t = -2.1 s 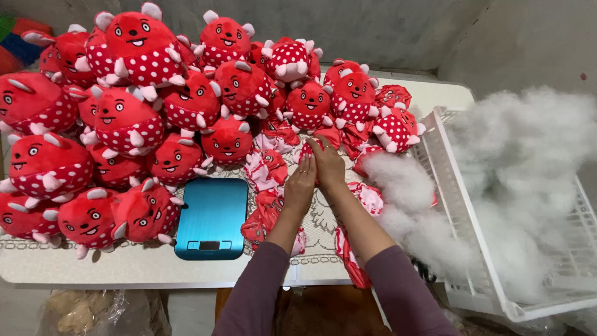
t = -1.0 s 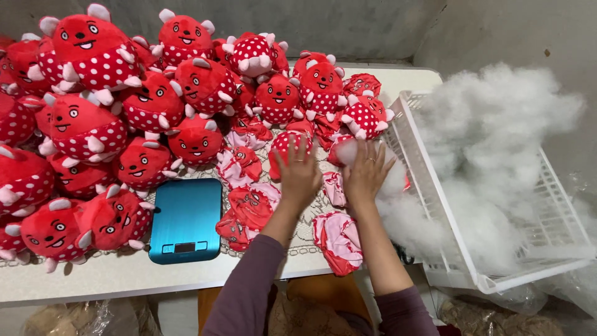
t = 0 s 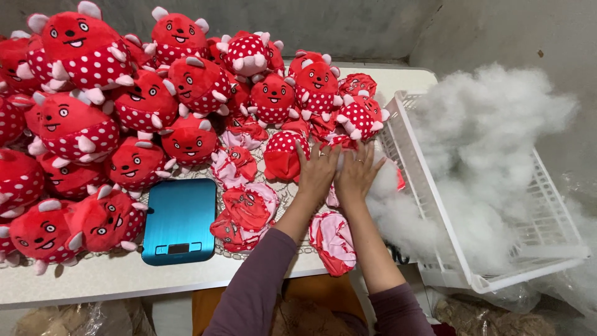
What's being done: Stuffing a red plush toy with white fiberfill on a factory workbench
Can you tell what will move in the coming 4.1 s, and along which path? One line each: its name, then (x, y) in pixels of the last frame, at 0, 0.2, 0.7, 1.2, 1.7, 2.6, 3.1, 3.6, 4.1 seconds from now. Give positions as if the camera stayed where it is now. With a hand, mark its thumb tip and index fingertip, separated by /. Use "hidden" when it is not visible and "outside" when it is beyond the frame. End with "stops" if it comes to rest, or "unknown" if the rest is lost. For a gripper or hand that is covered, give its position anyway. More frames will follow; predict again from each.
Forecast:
clump of white fiberfill: (371, 170) (373, 171) (383, 176) (369, 167) stops
small tuft of white fiberfill: hidden hidden (322, 155) (311, 159) (287, 165) hidden hidden hidden hidden
left hand: (334, 158)/(338, 147) (333, 155)/(335, 147) (319, 155)/(317, 146) (303, 164)/(301, 132) (281, 160)/(280, 141) (288, 162)/(284, 144) (290, 164)/(285, 145) (289, 167)/(285, 146) (288, 171)/(285, 148)
right hand: (343, 165)/(345, 154) (341, 159)/(340, 149) (354, 166)/(361, 147) (308, 162)/(309, 138) (287, 173)/(284, 166) (298, 150)/(295, 136) (293, 158)/(293, 151) (298, 146)/(288, 140) (301, 148)/(293, 145)

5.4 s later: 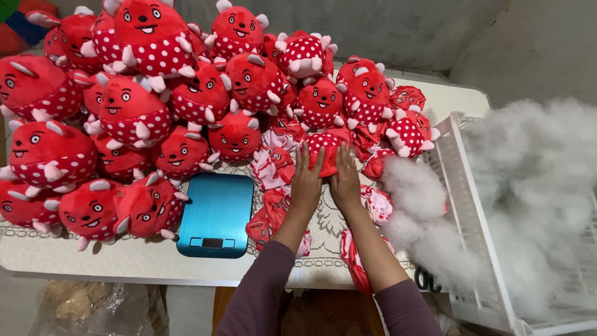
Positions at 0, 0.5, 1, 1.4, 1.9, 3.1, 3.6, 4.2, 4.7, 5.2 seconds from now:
left hand: (321, 171)/(324, 148) (321, 170)/(317, 164) (319, 176)/(323, 156) (318, 173)/(322, 157) (322, 171)/(325, 165) (319, 172)/(324, 160) (315, 168)/(318, 167) (319, 171)/(323, 151) stops
right hand: (333, 168)/(337, 145) (324, 172)/(325, 156) (334, 170)/(330, 156) (333, 170)/(329, 165) (329, 170)/(328, 151) (335, 172)/(328, 157) (327, 170)/(333, 149) (334, 172)/(332, 166) (341, 171)/(339, 153) (335, 170)/(332, 153)

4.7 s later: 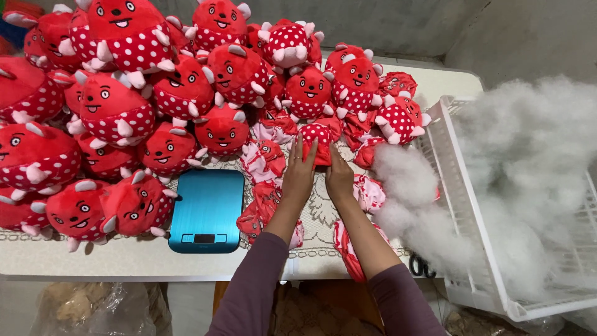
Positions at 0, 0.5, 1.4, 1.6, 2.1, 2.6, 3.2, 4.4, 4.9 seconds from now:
left hand: (313, 165)/(317, 139) (310, 165)/(314, 141) (313, 167)/(312, 154) (317, 163)/(316, 151) (316, 164)/(317, 142) (317, 165)/(315, 138) (316, 165)/(318, 145) (314, 161)/(316, 140) (306, 160)/(312, 141)
right hand: (333, 163)/(330, 144) (326, 162)/(323, 144) (324, 161)/(327, 139) (328, 160)/(326, 155) (328, 159)/(325, 142) (323, 156)/(328, 133) (323, 143)/(307, 124) (316, 148)/(321, 122) (310, 146)/(307, 124)

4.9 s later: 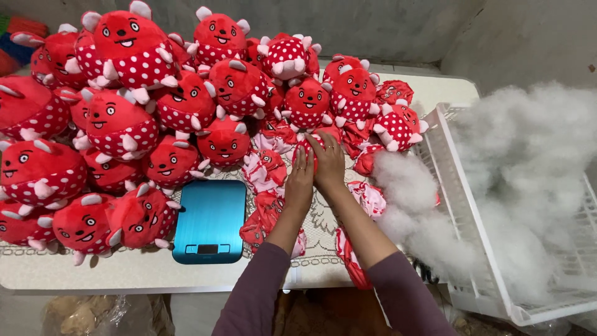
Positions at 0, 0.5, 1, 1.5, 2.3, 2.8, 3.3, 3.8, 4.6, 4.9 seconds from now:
clump of white fiberfill: (406, 179) (406, 179) (406, 179) (406, 179) (406, 182) (402, 179) (404, 181) (416, 187) (400, 179) (400, 179)
small tuft of white fiberfill: hidden hidden hidden hidden hidden hidden hidden (351, 166) (329, 164) (317, 171)
left hand: (306, 170)/(312, 151) (308, 171)/(313, 151) (307, 172)/(313, 151) (311, 171)/(323, 151) (346, 173)/(352, 147) (357, 168)/(361, 161) (361, 167)/(366, 155) (347, 165)/(351, 162) (326, 174)/(324, 149) (314, 169)/(314, 146)
right hand: (309, 156)/(306, 134) (313, 158)/(314, 133) (320, 152)/(321, 131) (323, 161)/(324, 133) (378, 175)/(380, 161) (377, 170)/(376, 160) (371, 167)/(370, 159) (397, 170)/(403, 157) (341, 164)/(334, 154) (321, 178)/(315, 168)

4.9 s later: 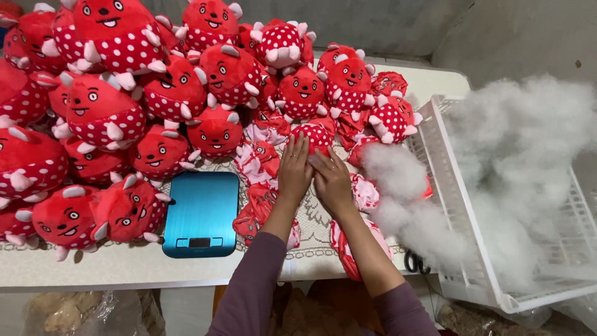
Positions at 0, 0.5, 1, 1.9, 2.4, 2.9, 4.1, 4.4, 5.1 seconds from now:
red polka-dot plush toy shell: (312, 143) (312, 143) (311, 143) (301, 145) (306, 148) (305, 145) (310, 156) (306, 150) (310, 148)
right hand: (315, 170)/(309, 159) (314, 168)/(317, 164) (309, 168)/(309, 165) (310, 137)/(308, 130) (313, 154)/(309, 136) (310, 136)/(309, 137) (315, 157)/(303, 129) (313, 144)/(302, 128) (317, 163)/(317, 139)

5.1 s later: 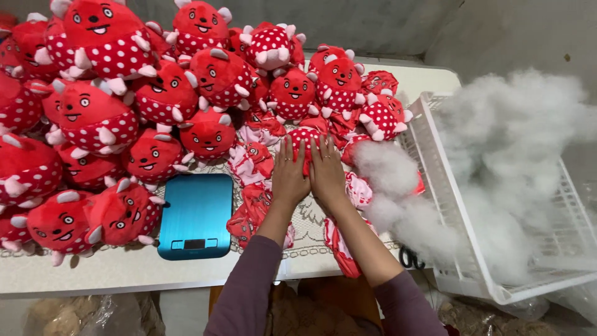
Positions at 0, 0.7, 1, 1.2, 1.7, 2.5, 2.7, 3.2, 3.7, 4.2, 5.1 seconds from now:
small tuft of white fiberfill: hidden hidden hidden hidden hidden (345, 157) (332, 156) hidden hidden hidden hidden
left hand: (310, 169)/(305, 140) (351, 166)/(357, 145) (358, 162)/(366, 144) (361, 162)/(363, 153) (356, 156)/(360, 147) (341, 155)/(340, 145) (327, 158)/(328, 146) (312, 167)/(308, 140) (304, 160)/(305, 146) (306, 160)/(306, 149) (309, 164)/(311, 151)
right hand: (311, 162)/(311, 139) (357, 167)/(357, 160) (361, 163)/(359, 161) (362, 159)/(361, 156) (364, 159)/(366, 156) (348, 159)/(351, 141) (327, 157)/(328, 139) (315, 165)/(308, 153) (318, 166)/(312, 160) (312, 171)/(308, 166) (312, 163)/(314, 157)

